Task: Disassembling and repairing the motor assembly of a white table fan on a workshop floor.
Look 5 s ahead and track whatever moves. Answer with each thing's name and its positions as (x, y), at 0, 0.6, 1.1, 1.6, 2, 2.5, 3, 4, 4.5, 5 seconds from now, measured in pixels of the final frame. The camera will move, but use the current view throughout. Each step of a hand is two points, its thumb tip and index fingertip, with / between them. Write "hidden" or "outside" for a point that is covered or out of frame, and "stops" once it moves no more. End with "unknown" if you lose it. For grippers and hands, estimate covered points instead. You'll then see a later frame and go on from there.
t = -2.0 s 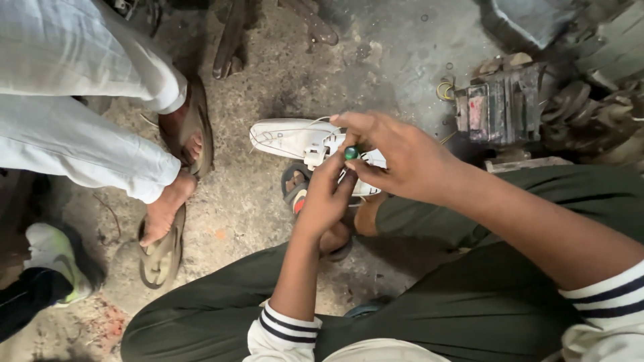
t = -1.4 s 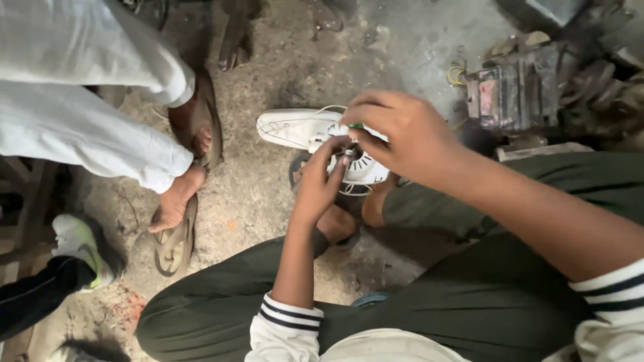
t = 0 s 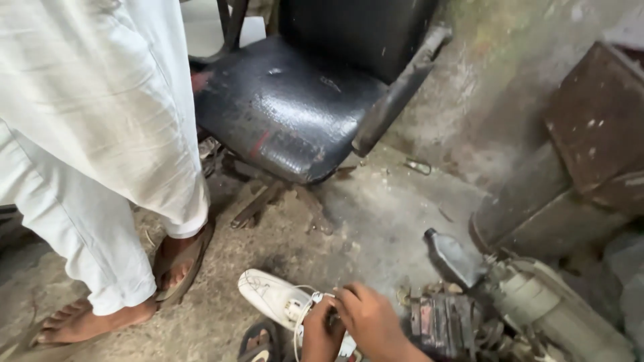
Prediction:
green-handled screwdriver: (333, 316) (337, 299) (339, 315) (344, 304) (348, 295) (354, 282) (362, 282) (377, 294) (370, 292) (370, 288)
white fan stand with motor: (292, 307) (282, 303) (284, 301) (290, 300) (294, 289) (299, 279) (307, 272) (311, 275) (323, 276) hidden
white vented motor cover plate: (344, 344) (319, 312) (333, 318) (344, 324) (339, 317) (340, 305) (345, 301) (347, 301) (353, 294) (347, 298)
left hand: (347, 315)/(342, 305) (334, 313)/(335, 302) (340, 316)/(338, 308) (339, 313)/(338, 306) (348, 307)/(346, 300) (355, 313)/(352, 297) (361, 322)/(349, 301) (364, 324)/(341, 304) (357, 311)/(353, 301) (358, 311)/(344, 285)
right hand: (334, 304)/(340, 294) (331, 300)/(340, 291) (341, 310)/(334, 297) (324, 279)/(324, 287) (339, 294)/(336, 289) (348, 290)/(353, 278) (386, 274)/(385, 295) (389, 291)/(388, 302) (367, 295)/(357, 290) (421, 287)/(411, 292)

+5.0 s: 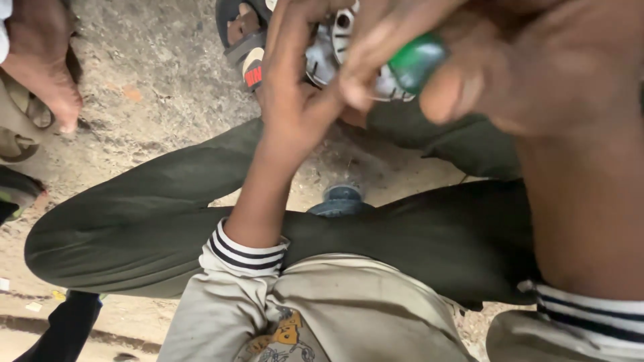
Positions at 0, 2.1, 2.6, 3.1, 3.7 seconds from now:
green-handled screwdriver: (413, 64) (393, 62) (466, 40) outside outside
white fan stand with motor: hidden hidden (284, 10) outside (267, 3)
white vented motor cover plate: (347, 45) (402, 88) (377, 54) (370, 31) (367, 48)
left hand: (377, 75)/(335, 7) (379, 87)/(376, 64) (384, 60)/(362, 30) (403, 74)/outside (373, 96)/(308, 33)
right hand: outside/(588, 79) (402, 33)/(376, 56) outside/(527, 16) unknown

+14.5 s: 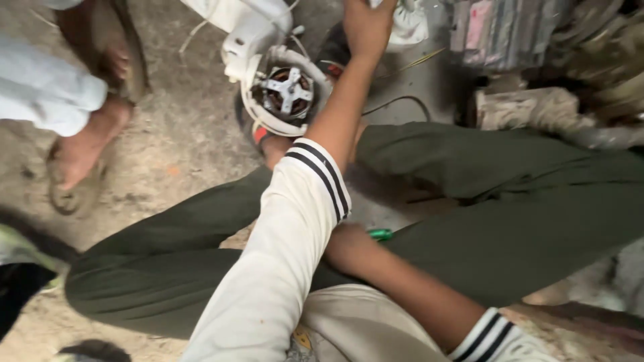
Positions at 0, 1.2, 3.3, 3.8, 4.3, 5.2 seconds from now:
green-handled screwdriver: (374, 235) (378, 241) hidden hidden hidden (373, 167)
white fan stand with motor: (257, 42) (249, 22) (255, 63) (252, 61) (270, 59) (239, 77)
white plastic motor housing shell: (287, 96) (282, 69) (296, 128) (283, 119) (297, 114) (252, 141)

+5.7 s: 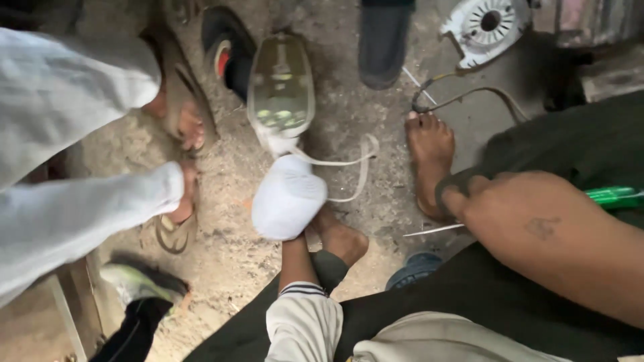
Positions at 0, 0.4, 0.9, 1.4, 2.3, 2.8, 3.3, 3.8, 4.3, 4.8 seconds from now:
green-handled screwdriver: (543, 209) (488, 219) (491, 232) (494, 202) (343, 156) hidden hidden hidden (404, 150) hidden
white fan stand with motor: (281, 116) (241, 147) (237, 155) (214, 144) (247, 169) (278, 174) (290, 163) (286, 163) (287, 140) (309, 117)
white plastic motor housing shell: (288, 198) (224, 190) (214, 194) (205, 194) (179, 193) (323, 50) hidden hidden hidden hidden
left hand: (279, 195)/(288, 190) (268, 209)/(274, 209) (266, 210)/(288, 208) (186, 178)/(158, 193) (179, 185)/(126, 196) (299, 42)/(211, 30) (198, 105)/(172, 111) (220, 200)/(248, 204) (206, 185)/(227, 197) (244, 129)/(236, 158)
right hand: (489, 223)/(470, 207) (508, 225)/(495, 207) (486, 230)/(470, 201) (494, 207)/(477, 180) (269, 159)/(278, 155) (351, 182)/(353, 175) (349, 175)/(350, 163) (345, 189)/(349, 165) (356, 168)/(356, 144) (347, 67)/(361, 61)

